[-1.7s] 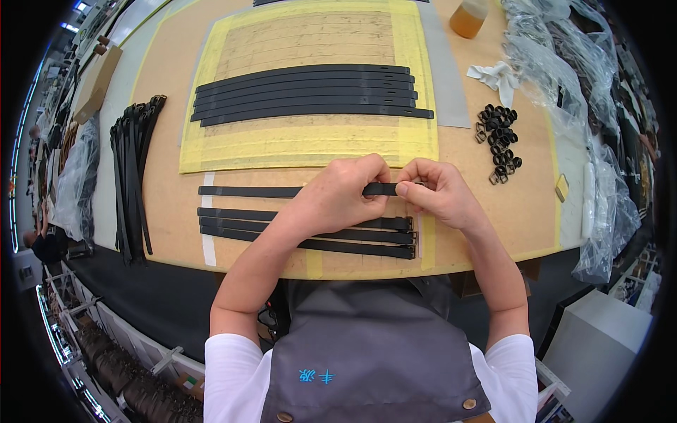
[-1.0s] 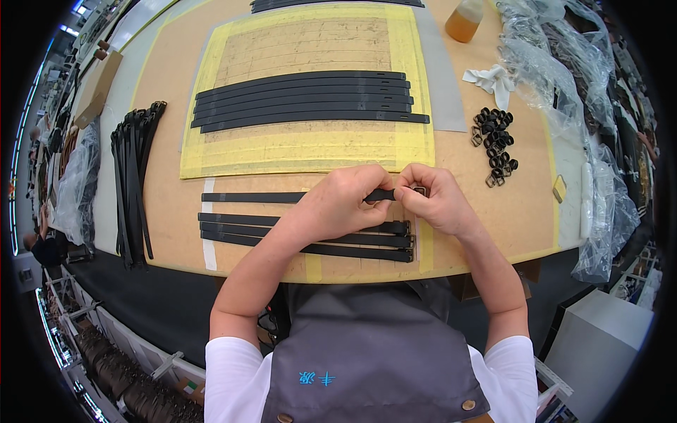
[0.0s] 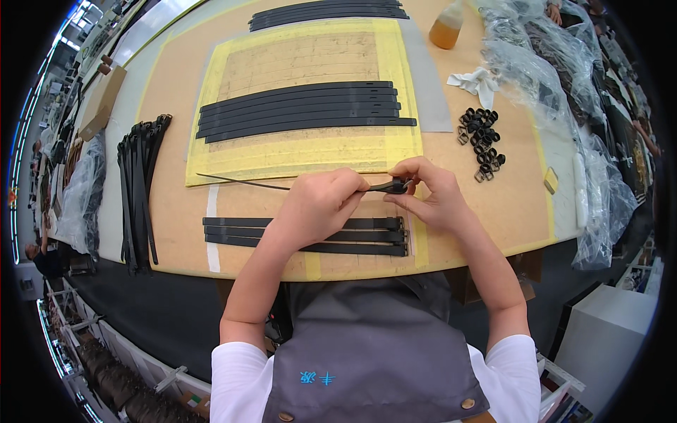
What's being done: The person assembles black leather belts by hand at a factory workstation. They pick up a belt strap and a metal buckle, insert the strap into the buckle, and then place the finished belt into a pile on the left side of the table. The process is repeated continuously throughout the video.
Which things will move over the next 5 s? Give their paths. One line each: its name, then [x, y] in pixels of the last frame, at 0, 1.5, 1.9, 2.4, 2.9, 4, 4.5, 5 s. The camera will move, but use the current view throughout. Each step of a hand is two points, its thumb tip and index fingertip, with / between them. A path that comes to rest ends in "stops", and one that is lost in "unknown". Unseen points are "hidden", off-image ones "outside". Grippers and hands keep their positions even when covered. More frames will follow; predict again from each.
black leather belt with buckle: [305, 189] [290, 226] hidden hidden hidden hidden hidden hidden
bunch of black buckled belts: [307, 238] [297, 244] [310, 283] [312, 301] [115, 216] [133, 192] hidden hidden
black leather belt strap: [309, 123] [309, 123] [309, 123] [309, 123] [309, 123] [309, 123] [309, 123] [305, 152]
left hand: [359, 195]/[361, 188] [318, 250]/[306, 212] [290, 298]/[273, 280] [306, 326]/[322, 318] [129, 235]/[139, 219] [157, 227]/[146, 229] [281, 115]/[265, 90] [284, 143]/[266, 109]
right hand: [388, 199]/[392, 178] [318, 277]/[317, 213] [346, 289]/[318, 251] [351, 290]/[317, 258] [355, 273]/[328, 238] [353, 274]/[330, 243] [386, 173]/[382, 152] [402, 153]/[404, 143]

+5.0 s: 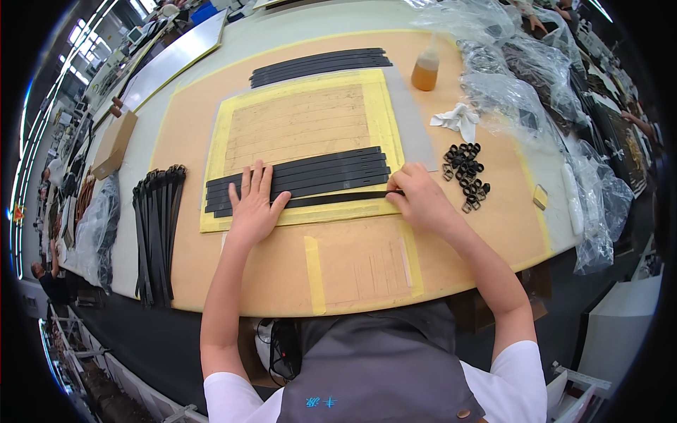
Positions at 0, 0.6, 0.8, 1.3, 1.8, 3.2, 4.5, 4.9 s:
black leather belt strap: [307, 201] [306, 238] [309, 241] [307, 242] [307, 242] [305, 244] [303, 252] [305, 251]
small black keeper loop: hidden hidden [462, 169] [400, 206] [390, 212] [362, 228] [360, 245] [362, 246]
metal belt buckle: hidden hidden hidden [443, 169] [443, 169] [419, 209] [366, 244] [370, 244]
left hand: [287, 193]/[269, 164] [370, 228]/[369, 214] [371, 226]/[369, 212] [372, 227]/[369, 213] [370, 229]/[367, 214] [368, 234]/[363, 223] [375, 252]/[371, 240] [378, 252]/[372, 241]
right hand: [392, 195]/[393, 186] [458, 167]/[461, 163] [462, 173]/[466, 163] [406, 202]/[407, 194] [395, 211]/[400, 201] [430, 211]/[431, 207] [382, 247]/[380, 239] [380, 246]/[383, 236]

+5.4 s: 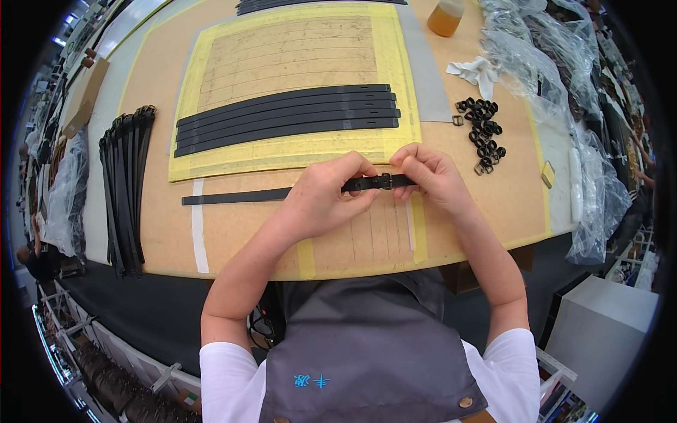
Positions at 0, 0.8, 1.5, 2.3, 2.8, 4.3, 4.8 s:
black leather belt strap: [294, 192] [290, 200] [294, 201] [297, 199] [304, 209] [308, 216] [308, 216]
black leather belt strap: [286, 130] [286, 130] [286, 130] [286, 130] [286, 130] [287, 180] [286, 181]
metal belt buckle: [386, 181] [396, 187] [403, 185] [403, 191] hidden [413, 213] [413, 213]
left hand: [373, 191]/[367, 176] [374, 202]/[373, 183] [367, 199]/[366, 184] [373, 204]/[374, 190] [377, 218]/[386, 199] [363, 176]/[362, 159] [362, 178]/[360, 161]
right hand: [401, 167]/[393, 162] [374, 192]/[373, 191] [380, 189]/[383, 192] [379, 196]/[382, 201] [381, 207]/[375, 212] [465, 121]/[468, 120] [468, 118]/[470, 112]

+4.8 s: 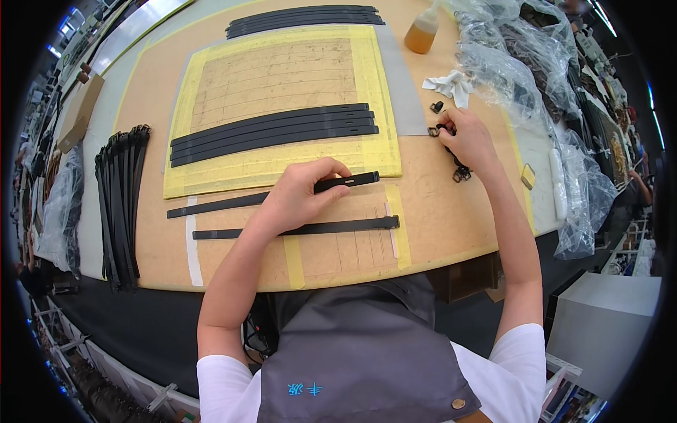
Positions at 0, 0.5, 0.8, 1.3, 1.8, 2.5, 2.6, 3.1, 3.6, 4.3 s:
black leather belt strap: [275, 197] [276, 196] [273, 196] [282, 207] [278, 203] [277, 202] [276, 202] [275, 205] [272, 212] [275, 216]
small black keeper loop: [441, 128] [382, 171] [380, 176] [352, 189] [344, 185] [345, 188] [344, 188] [345, 193] [338, 202] [341, 209]
metal belt buckle: [433, 131] [433, 131] [433, 131] [433, 131] [430, 131] [411, 179] [409, 180] [396, 198] [380, 206] [358, 208]
left hand: [345, 191]/[343, 175] [348, 190]/[345, 174] [347, 190]/[343, 176] [357, 200]/[354, 182] [350, 194]/[345, 179] [349, 196]/[345, 181] [350, 197]/[346, 182] [355, 202]/[352, 186] [349, 211]/[347, 202] [348, 219]/[346, 210]
right hand: [445, 130]/[447, 124] [392, 165]/[384, 158] [389, 172]/[383, 165] [362, 186]/[361, 168] [433, 136]/[433, 127] [420, 183]/[421, 177] [416, 185]/[418, 180] [402, 192]/[406, 190] [392, 200]/[389, 200] [370, 210]/[370, 207]

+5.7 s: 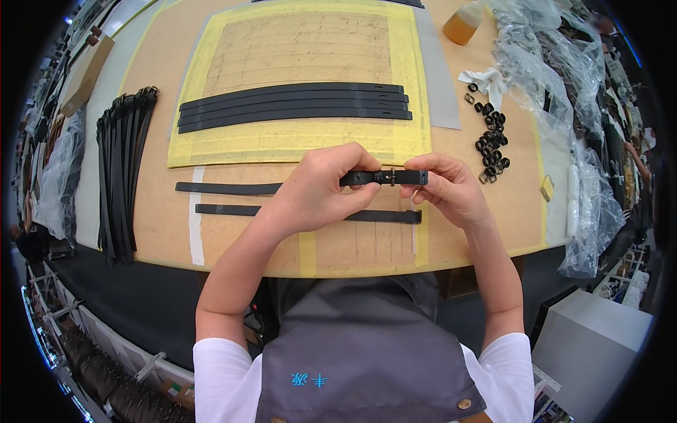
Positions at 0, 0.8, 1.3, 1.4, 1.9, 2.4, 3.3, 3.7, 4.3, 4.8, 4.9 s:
black leather belt strap: [296, 187] [294, 190] [294, 192] [293, 192] [296, 194] [301, 193] [307, 199] stops
black leather belt strap: [294, 113] [294, 113] [294, 113] [294, 113] [294, 113] [294, 113] [287, 129] [282, 168] [289, 168] [294, 179] [294, 177]
small black keeper loop: hidden hidden hidden hidden hidden hidden [480, 88] [476, 79] [418, 149] [380, 164] [378, 162]
metal belt buckle: [389, 177] [408, 183] [408, 183] [407, 184] [408, 187] [411, 193] [416, 204] stops
left hand: [374, 189]/[373, 174] [370, 195]/[370, 179] [371, 195]/[370, 180] [371, 195]/[371, 180] [373, 198]/[378, 179] [363, 202]/[385, 181] [365, 161]/[371, 148] [365, 160]/[364, 146] [372, 166]/[372, 147] [378, 178]/[379, 148] [379, 173]/[380, 146]
right hand: [425, 172]/[408, 168] [382, 187]/[386, 192] [382, 188]/[387, 192] [382, 189]/[387, 192] [381, 191]/[385, 195] [382, 198]/[382, 204] [393, 168]/[398, 159] [468, 83]/[472, 84] [419, 141]/[414, 134] [429, 126]/[427, 119] [460, 109]/[460, 104]

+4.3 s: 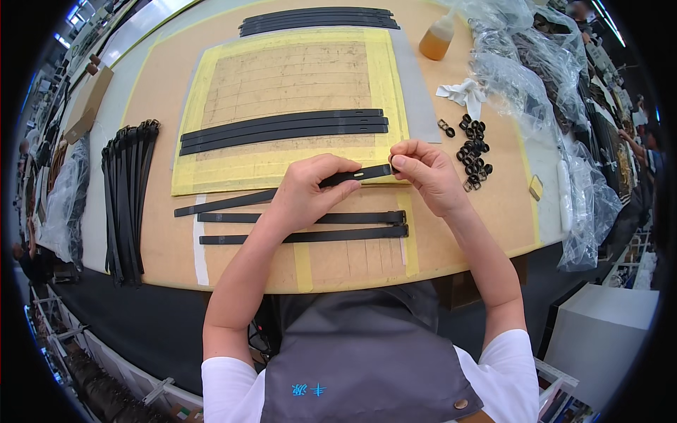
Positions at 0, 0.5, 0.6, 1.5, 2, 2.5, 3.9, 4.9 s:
black leather belt strap: [282, 192] [287, 202] [287, 201] [287, 201] [286, 201] [281, 207] [286, 201] [288, 207]
small black keeper loop: [394, 165] [360, 182] [358, 180] [358, 187] [359, 198] [354, 203] [342, 191] [359, 203]
metal belt buckle: [442, 124] [442, 124] [442, 130] [437, 191] [413, 201] [392, 208] [372, 187] hidden
left hand: [356, 185]/[355, 168] [363, 195]/[362, 168] [363, 191]/[363, 167] [362, 196]/[363, 178] [368, 207]/[365, 191] [363, 215]/[359, 202] [362, 200]/[357, 184] [363, 212]/[360, 199]
right hand: [398, 158]/[393, 152] [408, 143]/[405, 137] [438, 123]/[437, 119] [447, 194]/[447, 187] [419, 201]/[419, 199] [396, 206]/[397, 206] [400, 169]/[390, 171] [372, 203]/[374, 206]

